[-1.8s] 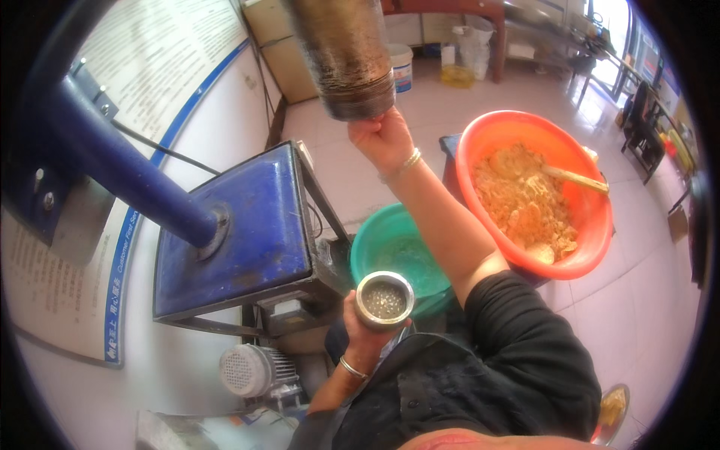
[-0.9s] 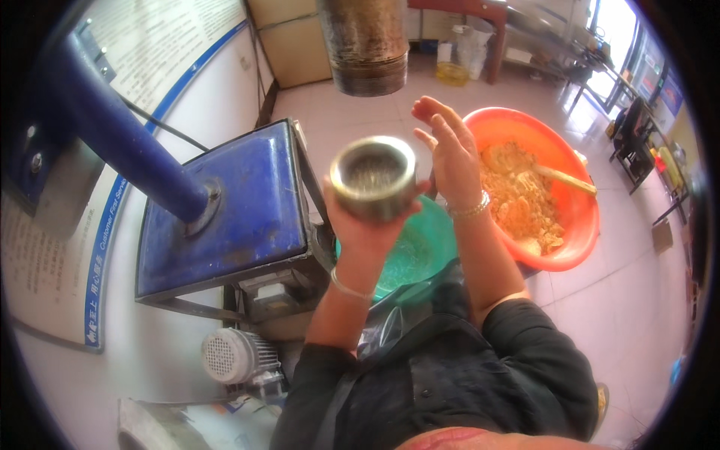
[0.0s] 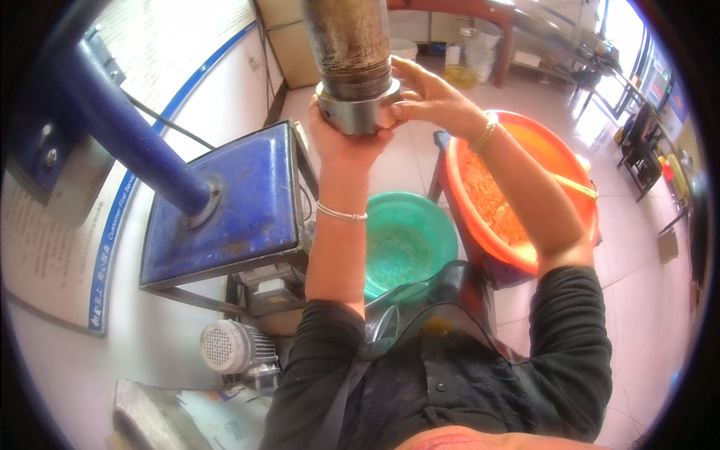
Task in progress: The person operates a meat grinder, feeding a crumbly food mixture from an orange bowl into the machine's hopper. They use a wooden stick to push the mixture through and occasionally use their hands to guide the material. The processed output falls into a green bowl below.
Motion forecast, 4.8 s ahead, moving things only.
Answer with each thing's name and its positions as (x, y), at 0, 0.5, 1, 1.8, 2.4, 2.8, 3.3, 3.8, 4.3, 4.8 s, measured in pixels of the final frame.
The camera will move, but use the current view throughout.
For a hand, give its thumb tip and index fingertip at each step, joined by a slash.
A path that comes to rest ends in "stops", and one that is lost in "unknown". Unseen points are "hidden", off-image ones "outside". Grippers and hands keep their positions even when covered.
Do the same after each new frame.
left hand: (319, 90)/(364, 65) (308, 93)/(360, 69) (310, 99)/(346, 67) (306, 112)/(337, 75) (305, 110)/(327, 78) (298, 95)/(329, 65) (295, 102)/(312, 73) (286, 96)/(300, 70) (259, 101)/(287, 74) (280, 104)/(305, 69)
right hand: (388, 108)/(378, 58) (378, 110)/(363, 54) (362, 112)/(371, 41) (358, 115)/(368, 48) (371, 110)/(362, 44) (397, 41)/(371, 50) (422, 41)/(381, 56) (411, 54)/(372, 69) (457, 68)/(397, 77) (451, 63)/(398, 67)

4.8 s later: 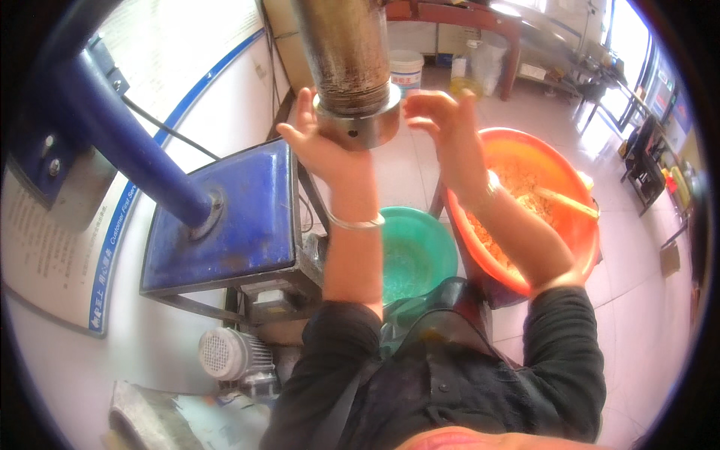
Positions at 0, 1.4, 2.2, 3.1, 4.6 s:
left hand: (281, 122)/(307, 87) (270, 122)/(286, 95) (276, 103)/(306, 80) (266, 117)/(292, 89) (269, 116)/(271, 94)
right hand: (453, 85)/(400, 87) (455, 74)/(399, 83) (448, 91)/(396, 89) (465, 85)/(406, 95) (436, 62)/(384, 78)

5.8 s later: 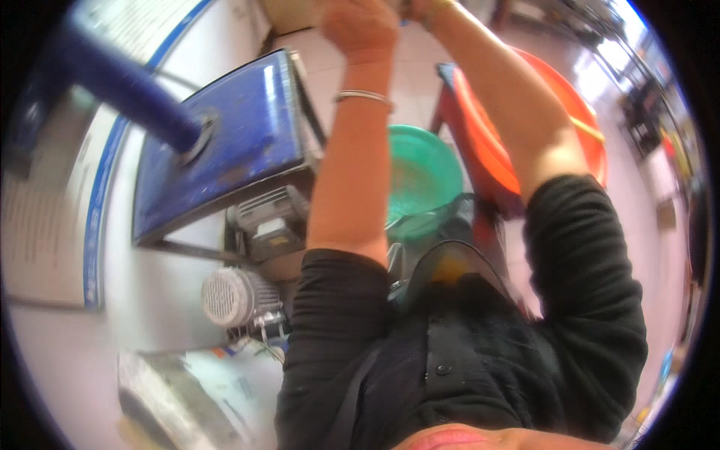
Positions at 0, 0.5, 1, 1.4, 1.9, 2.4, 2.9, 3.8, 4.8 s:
round steel perforated die cap: hidden (320, 5) (375, 9) (379, 10) outside stops
dark metal hook wrench: hidden hidden hidden hidden (586, 132) (552, 132) (582, 103) (592, 105) (424, 33)
claw hammer with orange handle: hidden hidden hidden hidden hidden (544, 163) hidden hidden (566, 158)
left hand: outside (290, 6)/(278, 8) outside/(295, 4) (303, 10)/(309, 24) (463, 210)/(457, 211) (573, 212)/(570, 217) (609, 168)/(605, 175) (567, 130)/(570, 148) (366, 51)/(408, 65)
right hand: outside (325, 6)/outside (309, 15)/(299, 16) (342, 10)/(332, 25) (595, 188)/(589, 188) (561, 171)/(561, 170) (585, 140)/(587, 139) (547, 179)/(539, 190) (573, 179)/(574, 178)

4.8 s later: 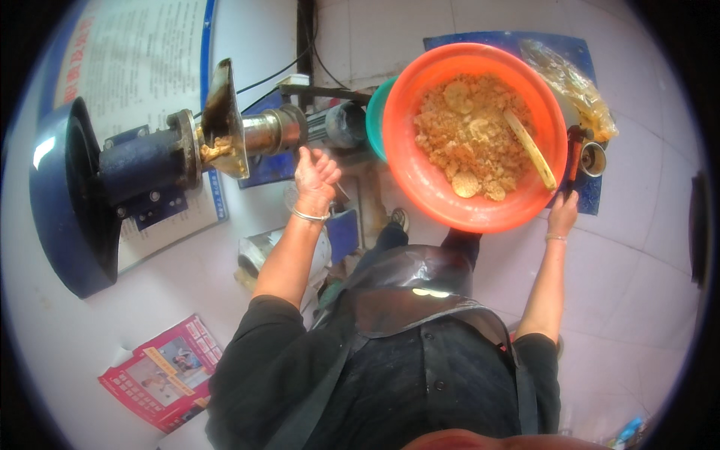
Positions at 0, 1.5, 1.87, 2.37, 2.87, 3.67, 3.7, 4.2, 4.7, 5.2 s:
dark metal hook wrench: (311, 151) (314, 148) (319, 167) (311, 166) (301, 169) (293, 177) (293, 179) (334, 155) (327, 99) (318, 91)
claw hammer with orange handle: (574, 163) (409, 249) (437, 252) (405, 242) (321, 216) (371, 236) (367, 234) (381, 170) (370, 81) (353, 75)
left hand: (299, 146)/(317, 154) (323, 150)/(328, 148) (327, 152)/(336, 157) (321, 162)/(328, 164) (313, 161)/(321, 161) (313, 163)/(316, 161) (313, 163)/(315, 161) (327, 111)/(349, 119) (304, 99)/(316, 94) (297, 103)/(306, 96)
right hand: (561, 191)/(567, 190) (394, 260)/(399, 258) (405, 247)/(404, 250) (368, 238)/(371, 242) (330, 231)/(334, 228) (346, 235)/(348, 236) (342, 234)/(345, 235) (349, 179)/(355, 180) (344, 93)/(353, 98) (336, 88)/(345, 89)

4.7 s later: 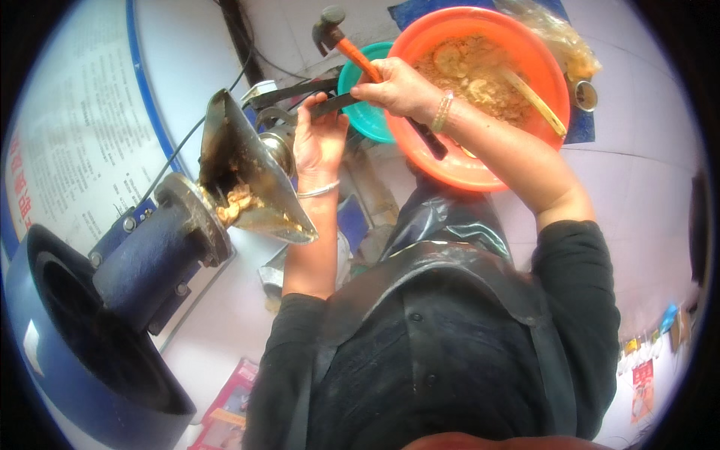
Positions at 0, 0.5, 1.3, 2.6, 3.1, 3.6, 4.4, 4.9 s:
dark metal hook wrench: (333, 105) (320, 103) (317, 124) (356, 115) (359, 120) (355, 119) (360, 128) (360, 128)
claw hammer with orange handle: (369, 71) (343, 65) (359, 97) (424, 76) outside outside outside (447, 67)
left hand: (297, 110)/(308, 100) (290, 117)/(297, 105) (337, 151)/(329, 142) (336, 116)/(335, 121) (337, 119)/(336, 125) (336, 121)/(333, 128) (339, 127)/(337, 133) (339, 125)/(337, 133)
right hand: (351, 92)/(360, 96) (336, 88)/(345, 87) (357, 115)/(364, 112) (438, 87)/(439, 84) (440, 14)/(444, 17) outside/(446, 4) outside (449, 51)/(453, 49)

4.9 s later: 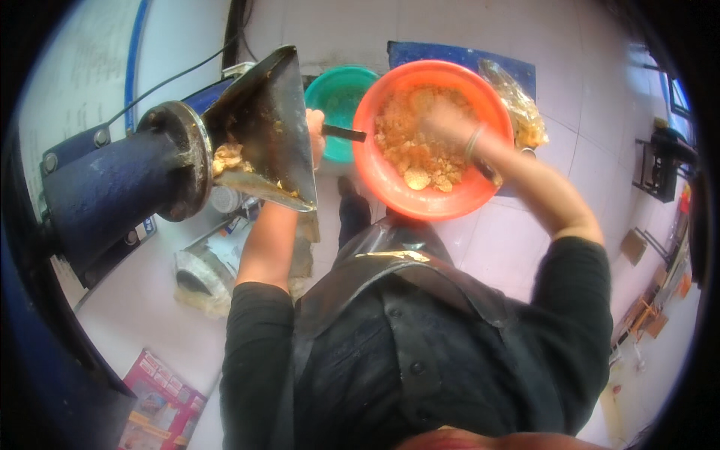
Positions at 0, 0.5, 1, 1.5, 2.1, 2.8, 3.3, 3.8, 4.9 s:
dark metal hook wrench: (339, 132) (338, 134) (338, 136) (338, 138) (339, 139) (339, 141) (341, 140) (339, 142) (327, 244)
claw hammer with orange handle: (425, 106) (413, 136) (478, 38) (395, 142) (417, 100) (391, 145) (438, 58) (403, 154) (322, 229)
left hand: (320, 123)/(317, 129) (315, 123)/(315, 129) (317, 124)/(317, 131) (316, 125)/(316, 131) (315, 130)/(317, 136) (320, 130)/(320, 136) (311, 126)/(310, 128) (317, 135)/(318, 139) (316, 246)/(314, 235)
right hand: (434, 94)/(436, 93) (427, 126)/(426, 125) (453, 69)/(455, 79) (428, 115)/(431, 112) (435, 101)/(440, 100) (415, 124)/(417, 121) (434, 94)/(429, 98) (426, 143)/(425, 138) (332, 248)/(331, 246)

